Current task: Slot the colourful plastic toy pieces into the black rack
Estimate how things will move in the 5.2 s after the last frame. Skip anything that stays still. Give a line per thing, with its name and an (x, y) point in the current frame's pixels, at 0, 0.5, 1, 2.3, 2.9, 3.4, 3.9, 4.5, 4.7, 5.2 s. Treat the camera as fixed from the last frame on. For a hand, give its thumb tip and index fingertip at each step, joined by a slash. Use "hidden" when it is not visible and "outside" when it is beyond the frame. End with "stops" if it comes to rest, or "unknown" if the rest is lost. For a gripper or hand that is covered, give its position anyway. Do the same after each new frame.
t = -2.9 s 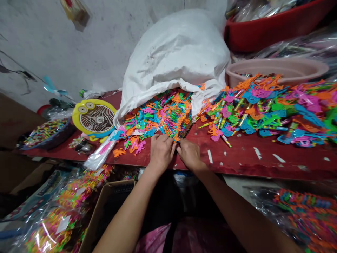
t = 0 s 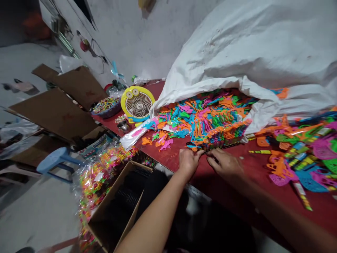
black rack filled with colourful toy pieces: (219, 136) (218, 139) (229, 159) (225, 146) (224, 145) (219, 147) (217, 149) (250, 172) (252, 172) (241, 171)
left hand: (203, 151)/(199, 156) (206, 160)/(206, 167) (239, 194)/(241, 191) (224, 168)/(217, 171) (219, 163)/(213, 164) (188, 154)/(190, 150) (206, 176)/(203, 157) (243, 179)/(221, 142) (268, 189)/(270, 142) (279, 180)/(237, 137)
right hand: (209, 157)/(207, 157) (205, 165)/(204, 156) (232, 181)/(240, 174) (219, 169)/(218, 170) (218, 167)/(219, 169) (217, 167)/(221, 163) (222, 169)/(219, 152) (269, 191)/(264, 181) (265, 185)/(262, 188) (268, 184)/(254, 162)

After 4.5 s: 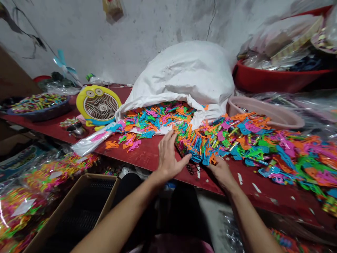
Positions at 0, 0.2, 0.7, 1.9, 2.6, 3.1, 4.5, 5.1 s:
black rack filled with colourful toy pieces: (193, 150) (194, 152) (189, 151) (183, 152) (184, 152) (179, 152) stops
small bunch of pink and orange toy pieces: hidden hidden hidden hidden (209, 150) (207, 153) (212, 155) (215, 155)
left hand: (190, 154)/(178, 132) (201, 156)/(200, 131) (204, 150)/(186, 131) (193, 153)/(194, 128) (194, 152)/(203, 138) (194, 147)/(194, 133) (189, 140)/(191, 131) (189, 141)/(191, 131)
right hand: (202, 161)/(201, 157) (201, 159)/(200, 162) (201, 156)/(195, 145) (196, 149)/(191, 145) (214, 155)/(216, 158) (215, 163)/(215, 161) (207, 158)/(203, 157) (206, 158)/(202, 161)

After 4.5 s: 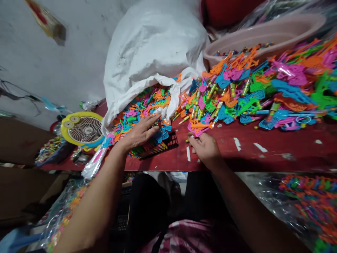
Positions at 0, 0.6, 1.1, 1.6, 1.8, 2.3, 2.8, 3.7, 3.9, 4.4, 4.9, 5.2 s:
black rack filled with colourful toy pieces: (155, 143) (155, 143) (154, 145) (148, 146) (147, 145) (151, 146) (151, 145) (147, 143) (144, 144) (150, 144) (151, 139) (150, 138)
small bunch of pink and orange toy pieces: (197, 130) (199, 130) (182, 134) (171, 135) (171, 133) hidden hidden (167, 136) (164, 136) (168, 136) hidden hidden
left hand: (159, 127)/(162, 115) (161, 128)/(163, 116) (161, 128)/(162, 117) (160, 125)/(162, 119) (160, 123)/(162, 120) (162, 128)/(164, 118) (165, 131)/(163, 117) (160, 133)/(162, 135) (155, 133)/(158, 127) (161, 164)/(159, 155) (155, 155)/(148, 149) (158, 151)/(148, 146)
right hand: (190, 137)/(189, 137) (188, 138)/(188, 141) (171, 143)/(176, 148) (168, 146)/(171, 147) (169, 145)/(171, 144) (168, 146)/(171, 150) (171, 148)/(171, 148) (169, 147)/(169, 149) (173, 146)/(171, 144) (177, 150)/(172, 145) (154, 179)/(146, 178) (175, 150)/(168, 146)

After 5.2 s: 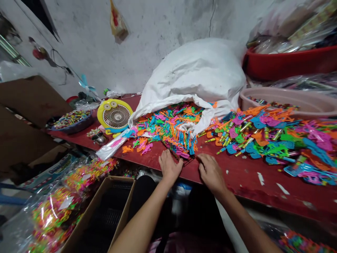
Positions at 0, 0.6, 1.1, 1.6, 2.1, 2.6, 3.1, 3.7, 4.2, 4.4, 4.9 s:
black rack filled with colourful toy pieces: (177, 145) (168, 146) (167, 145) (166, 141) (166, 140) (167, 141) (167, 140) (164, 141) (163, 140) stops
left hand: (180, 159)/(171, 151) (163, 158)/(165, 154) (175, 163)/(153, 144) (168, 151)/(168, 147) (167, 151)/(166, 147) (165, 153)/(164, 152) (166, 160)/(168, 155) (163, 161)/(165, 159) (163, 158)/(164, 157) (163, 156)/(163, 156) (159, 153)/(159, 152)
right hand: (201, 164)/(195, 158) (190, 169)/(185, 165) (176, 158)/(175, 157) (173, 156)/(173, 157) (173, 156)/(171, 149) (171, 151)/(171, 150) (171, 151)/(171, 151) (169, 152)/(173, 152) (168, 151)/(171, 150) (169, 151)/(170, 149) (167, 154)/(167, 149)

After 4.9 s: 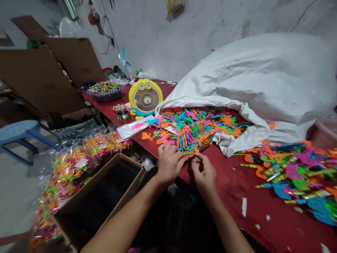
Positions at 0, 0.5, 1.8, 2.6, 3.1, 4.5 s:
left hand: (187, 158)/(186, 156) (183, 155)/(180, 154) (190, 147)/(189, 148) (201, 138)/(196, 136) (202, 139)/(197, 142) (204, 139)/(199, 141)
right hand: (194, 162)/(194, 156) (189, 162)/(187, 158) (196, 155)/(195, 149) (209, 145)/(209, 136) (209, 145)/(206, 139) (199, 148)/(206, 139)

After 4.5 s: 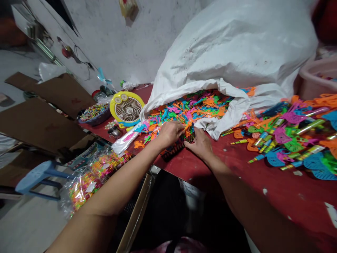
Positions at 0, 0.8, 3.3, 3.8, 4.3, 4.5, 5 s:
small bunch of blue, pink and orange toy pieces: hidden hidden (219, 164) (215, 162) (192, 158) (188, 161) (178, 158)
left hand: (183, 131)/(180, 135) (173, 141)/(175, 134) (174, 182)/(174, 168) (173, 180)/(176, 168) (173, 177)/(174, 164) (175, 172)/(176, 162) (175, 169)/(176, 163)
right hand: (185, 141)/(190, 129) (182, 143)/(193, 125) (228, 180)/(234, 173) (209, 173)/(215, 171) (185, 163)/(187, 163) (182, 163)/(182, 158) (176, 162)/(179, 160)

